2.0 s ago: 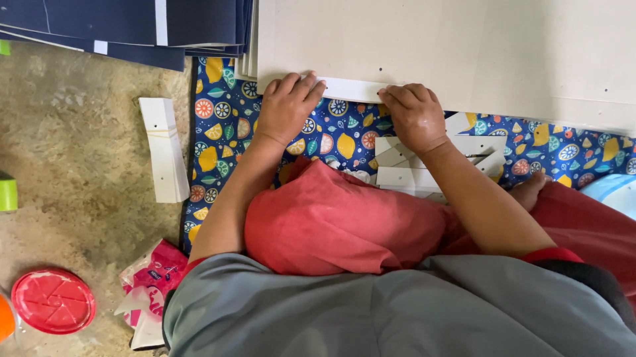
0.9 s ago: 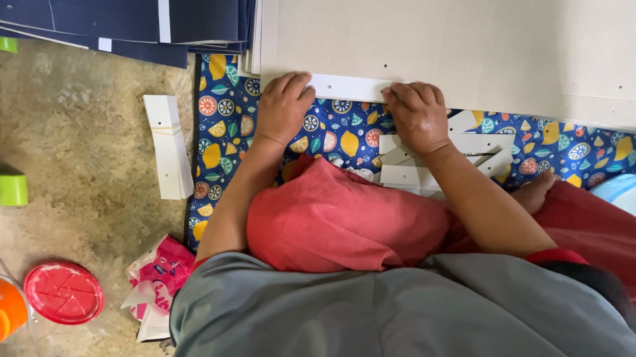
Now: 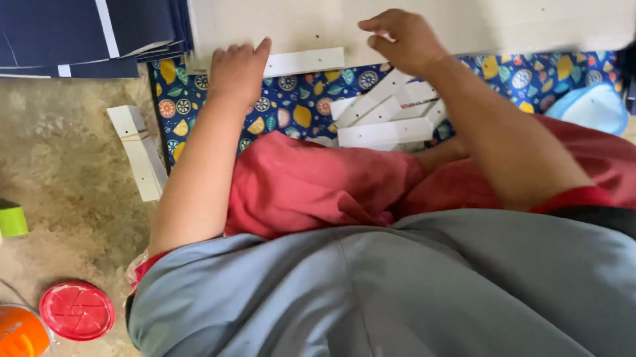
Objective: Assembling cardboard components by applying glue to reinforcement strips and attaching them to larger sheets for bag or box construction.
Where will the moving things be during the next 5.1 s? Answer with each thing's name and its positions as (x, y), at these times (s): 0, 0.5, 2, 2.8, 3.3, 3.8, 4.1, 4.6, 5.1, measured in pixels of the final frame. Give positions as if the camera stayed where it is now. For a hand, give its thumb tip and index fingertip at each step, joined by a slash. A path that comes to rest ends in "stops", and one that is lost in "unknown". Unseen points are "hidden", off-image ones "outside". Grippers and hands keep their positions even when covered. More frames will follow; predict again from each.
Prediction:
white two-hole cardboard strip: hidden hidden (549, 89) outside outside outside outside outside outside
white two-hole cardboard strip: hidden hidden hidden (545, 124) (514, 106) stops
thin glue brush: hidden hidden outside outside outside (618, 159) outside (632, 141) outside
left hand: (251, 77)/(264, 51) (385, 97)/(378, 87) (541, 109)/(545, 73) outside outside (635, 109)/(630, 94) (631, 108)/outside (623, 109)/(631, 90) outside
right hand: (377, 44)/(370, 34) outside outside outside outside (604, 163)/(618, 159) (635, 153)/outside (621, 141)/(610, 147) outside

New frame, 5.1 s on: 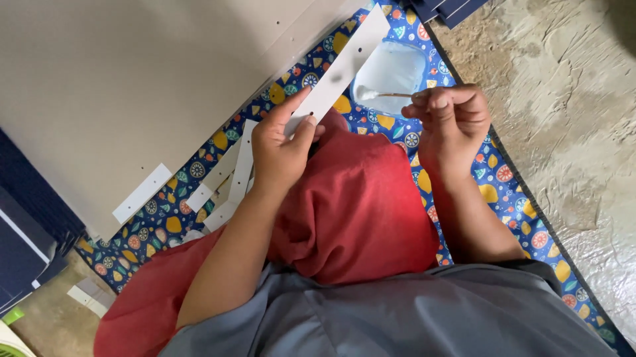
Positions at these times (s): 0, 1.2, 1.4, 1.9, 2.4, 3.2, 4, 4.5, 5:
white two-hole cardboard strip: (337, 72) (359, 83) (358, 86) (353, 84) (349, 88) (305, 91) (289, 131) (339, 41) (340, 47)
thin glue brush: (393, 95) (362, 137) (401, 90) (379, 114) (373, 103) (409, 97) (378, 108) (355, 117) (355, 117)
large beige cardboard sheet: (149, 79) (149, 79) (149, 79) (149, 79) (149, 79) (149, 79) (149, 79) (149, 79) (128, 104)
left hand: (308, 121)/(308, 91) (314, 134)/(317, 102) (316, 137)/(319, 106) (313, 135)/(315, 104) (313, 137)/(317, 107) (280, 128)/(284, 109) (261, 152)/(263, 131) (260, 135)/(252, 105) (265, 135)/(265, 122)
right hand: (440, 93)/(436, 103) (396, 158)/(401, 151) (434, 125)/(440, 118) (415, 139)/(418, 135) (402, 132)/(407, 126) (427, 96)/(428, 94) (319, 123)/(310, 104) (347, 82)/(352, 50) (345, 82)/(349, 57)

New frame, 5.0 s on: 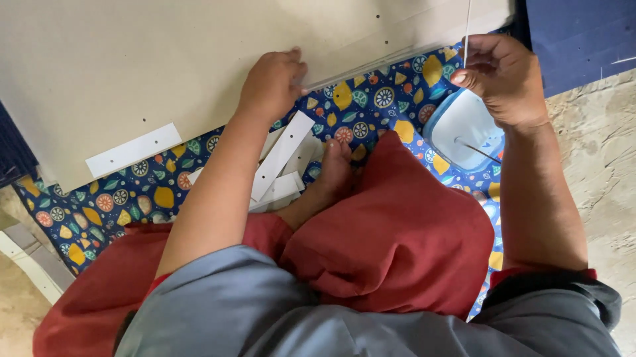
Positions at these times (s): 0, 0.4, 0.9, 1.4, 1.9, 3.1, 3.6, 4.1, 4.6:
white two-hole cardboard strip: (467, 32) (456, 34) (432, 29) (403, 17) (318, 41) (317, 33) (336, 65) (358, 40) (368, 55)
large beige cardboard sheet: (229, 55) (220, 52) (212, 63) (217, 62) (201, 75) (205, 68) (225, 76) (237, 68) (238, 74)
left hand: (299, 90)/(303, 72) (300, 96)/(303, 70) (296, 87)/(303, 78) (312, 107)/(311, 99) (311, 102)/(310, 93) (309, 101)/(308, 94) (315, 94)/(329, 89) (318, 105)/(319, 98) (315, 102)/(308, 82)
right hand: (453, 82)/(464, 47) (444, 86)/(454, 55) (424, 81)/(429, 51) (395, 56)/(406, 25) (314, 62)/(317, 52) (323, 41)/(317, 40) (347, 134)/(348, 98) (403, 66)/(406, 29) (408, 64)/(406, 35)

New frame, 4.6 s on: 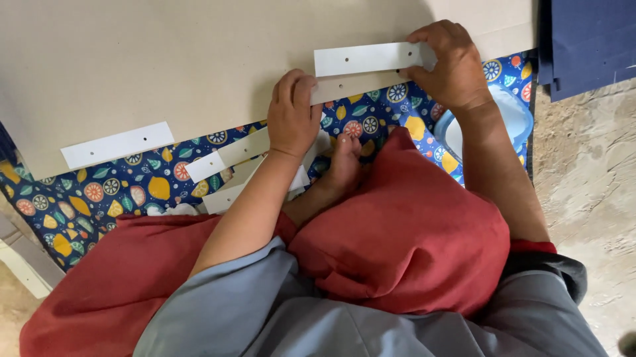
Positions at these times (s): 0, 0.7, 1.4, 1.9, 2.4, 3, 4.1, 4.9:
white two-hole cardboard strip: (374, 59) (381, 66) (399, 48) (394, 44) (430, 43) (345, 86) (350, 86) (351, 87)
left hand: (317, 99)/(313, 79) (340, 84)/(324, 57) (350, 84)/(324, 59) (352, 79)/(334, 66) (334, 108)/(312, 62) (316, 111)/(318, 89) (312, 112)/(312, 95) (314, 110)/(314, 96)
right hand: (410, 72)/(412, 44) (411, 78)/(427, 42) (441, 66)/(456, 62) (397, 90)/(390, 67) (404, 70)/(423, 15) (379, 93)/(365, 66) (403, 92)/(393, 57) (404, 85)/(395, 65)

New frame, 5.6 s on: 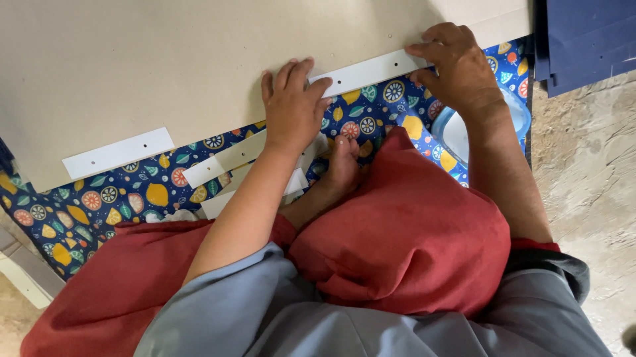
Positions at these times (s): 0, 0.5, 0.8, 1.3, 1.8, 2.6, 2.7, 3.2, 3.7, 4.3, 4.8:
white two-hole cardboard strip: (367, 72) (366, 68) (368, 67) (371, 67) (367, 68) (358, 73) (359, 80) (360, 85) (363, 80) (360, 81) (356, 80)
left hand: (326, 98)/(326, 82) (323, 95)/(327, 77) (325, 94)/(327, 76) (321, 97)/(329, 79) (317, 98)/(330, 70) (313, 104)/(325, 76) (310, 107)/(323, 80) (302, 111)/(314, 80) (305, 102)/(313, 81) (308, 108)/(312, 84) (309, 109)/(320, 84)
right hand: (417, 74)/(411, 49) (419, 68)/(413, 45) (419, 69)/(413, 48) (362, 89)/(369, 63) (342, 97)/(344, 68) (416, 71)/(399, 54) (414, 76)/(404, 53) (435, 76)/(435, 55) (438, 66)/(434, 65) (423, 91)/(415, 58) (406, 87)/(395, 68)

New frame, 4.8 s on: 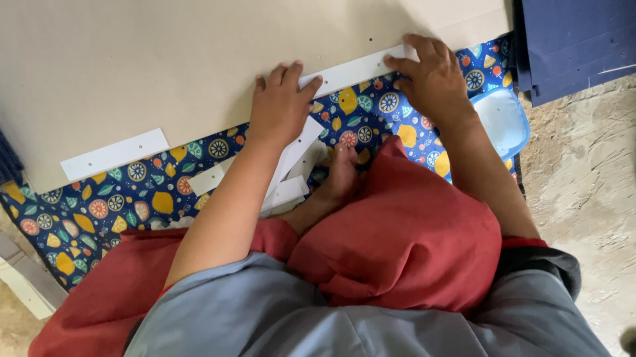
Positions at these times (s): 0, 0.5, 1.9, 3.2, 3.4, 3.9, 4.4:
white two-hole cardboard strip: (352, 72) (354, 78) (348, 93) (351, 84) stops
large beige cardboard sheet: (243, 60) (254, 57) (265, 57) (235, 72) (239, 70) stops
left hand: (306, 104)/(316, 77) (303, 102)/(312, 73) (317, 114)/(301, 87) (322, 105)/(287, 73) (320, 106)/(302, 83) (320, 102)/(306, 87) (318, 101)/(303, 83)
right hand: (402, 77)/(390, 59) (468, 54)/(459, 49) (502, 62)/(517, 47) (408, 69)/(432, 48) (407, 68)/(432, 49) (404, 66)/(429, 47) (406, 61)/(432, 42)

